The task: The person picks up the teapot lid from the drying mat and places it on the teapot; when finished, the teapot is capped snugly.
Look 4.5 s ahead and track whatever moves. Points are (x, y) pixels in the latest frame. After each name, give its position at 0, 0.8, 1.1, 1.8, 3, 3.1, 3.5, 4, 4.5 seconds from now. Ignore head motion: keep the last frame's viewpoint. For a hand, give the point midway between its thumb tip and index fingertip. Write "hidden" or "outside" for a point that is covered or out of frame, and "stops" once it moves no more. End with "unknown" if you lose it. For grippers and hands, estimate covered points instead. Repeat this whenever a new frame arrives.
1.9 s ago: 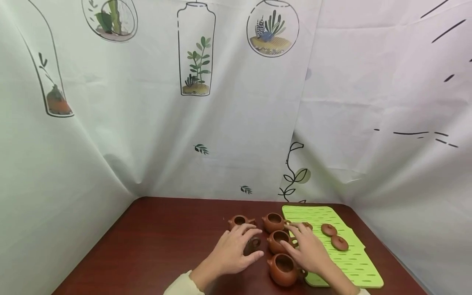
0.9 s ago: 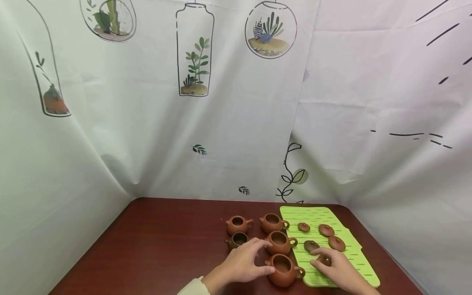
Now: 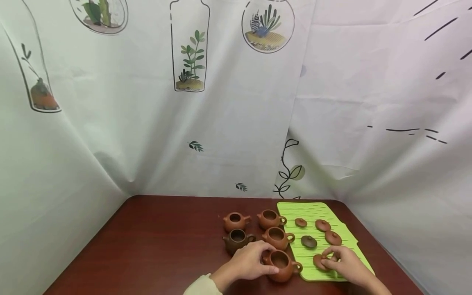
reddish-brown clay teapot lid: (322, 262) (321, 261) (320, 262) (313, 258) (289, 256) (288, 256) (282, 257) stops
right hand: (320, 264) (320, 263) (319, 264) (312, 260) (288, 257) (287, 258) (281, 259) (278, 257) (276, 258)

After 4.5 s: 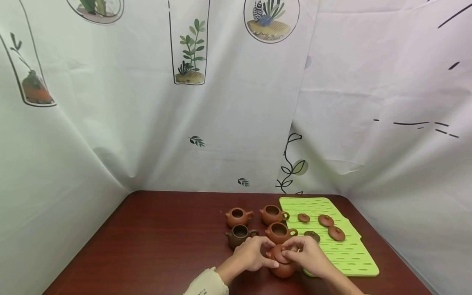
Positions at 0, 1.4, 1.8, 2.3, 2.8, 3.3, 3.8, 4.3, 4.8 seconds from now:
left hand: (276, 260) (275, 260) (275, 260) (276, 260) (276, 260) (272, 257) (256, 244) (238, 237) (235, 236)
right hand: (279, 254) (280, 257) (280, 256) (281, 256) (280, 257) (282, 254) (288, 247) (296, 240) (305, 238)

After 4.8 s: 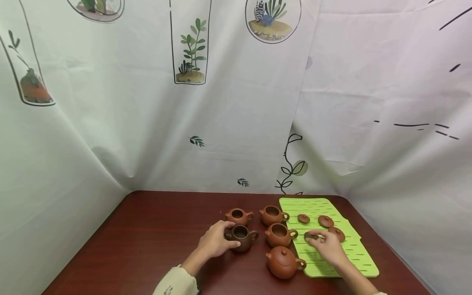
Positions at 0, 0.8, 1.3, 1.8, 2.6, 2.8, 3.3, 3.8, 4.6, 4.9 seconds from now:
dark brown clay teapot lid: (311, 237) (311, 237) (311, 237) (311, 238) (309, 239) (307, 238) (303, 235) (299, 234) (290, 235) (286, 235)
right hand: (305, 239) (311, 237) (311, 239) (312, 239) (308, 239) (306, 239) (303, 235) (298, 234) (289, 234) (286, 235)

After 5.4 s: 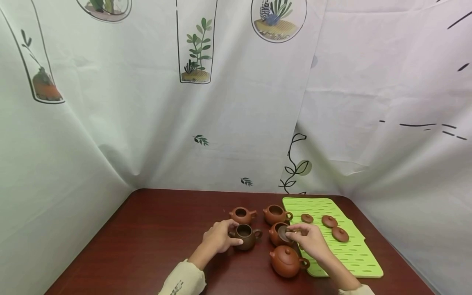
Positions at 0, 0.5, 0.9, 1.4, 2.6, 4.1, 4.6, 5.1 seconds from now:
dark brown clay teapot lid: (285, 234) (282, 234) (277, 232) (268, 231) (253, 230) (244, 229) stops
right hand: (284, 234) (280, 234) (275, 233) (265, 231) (249, 230) (241, 230) stops

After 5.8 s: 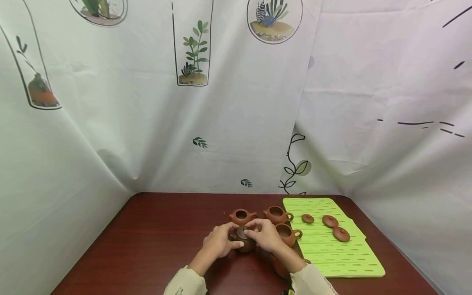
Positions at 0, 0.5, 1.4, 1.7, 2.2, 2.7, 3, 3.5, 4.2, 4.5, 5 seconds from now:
left hand: (238, 239) (238, 239) (238, 238) (238, 238) (238, 239) (238, 239) (239, 239) (238, 238) (258, 231) (265, 233) (271, 233)
right hand: (241, 233) (241, 233) (241, 233) (241, 233) (241, 233) (241, 233) (241, 233) (247, 234) (270, 229) (279, 229) (291, 229)

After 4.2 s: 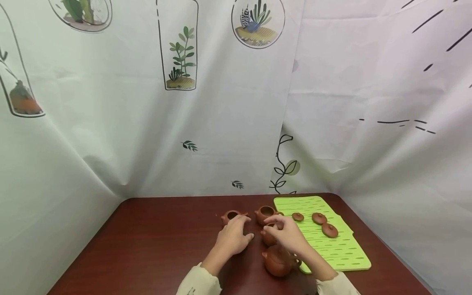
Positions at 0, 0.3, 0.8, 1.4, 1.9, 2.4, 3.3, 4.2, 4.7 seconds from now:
left hand: (250, 231) (256, 233) (262, 233) (266, 233) (269, 234) stops
right hand: (261, 228) (269, 228) (281, 228) (294, 230) (303, 230) (311, 229) (321, 230) (330, 230) (331, 230)

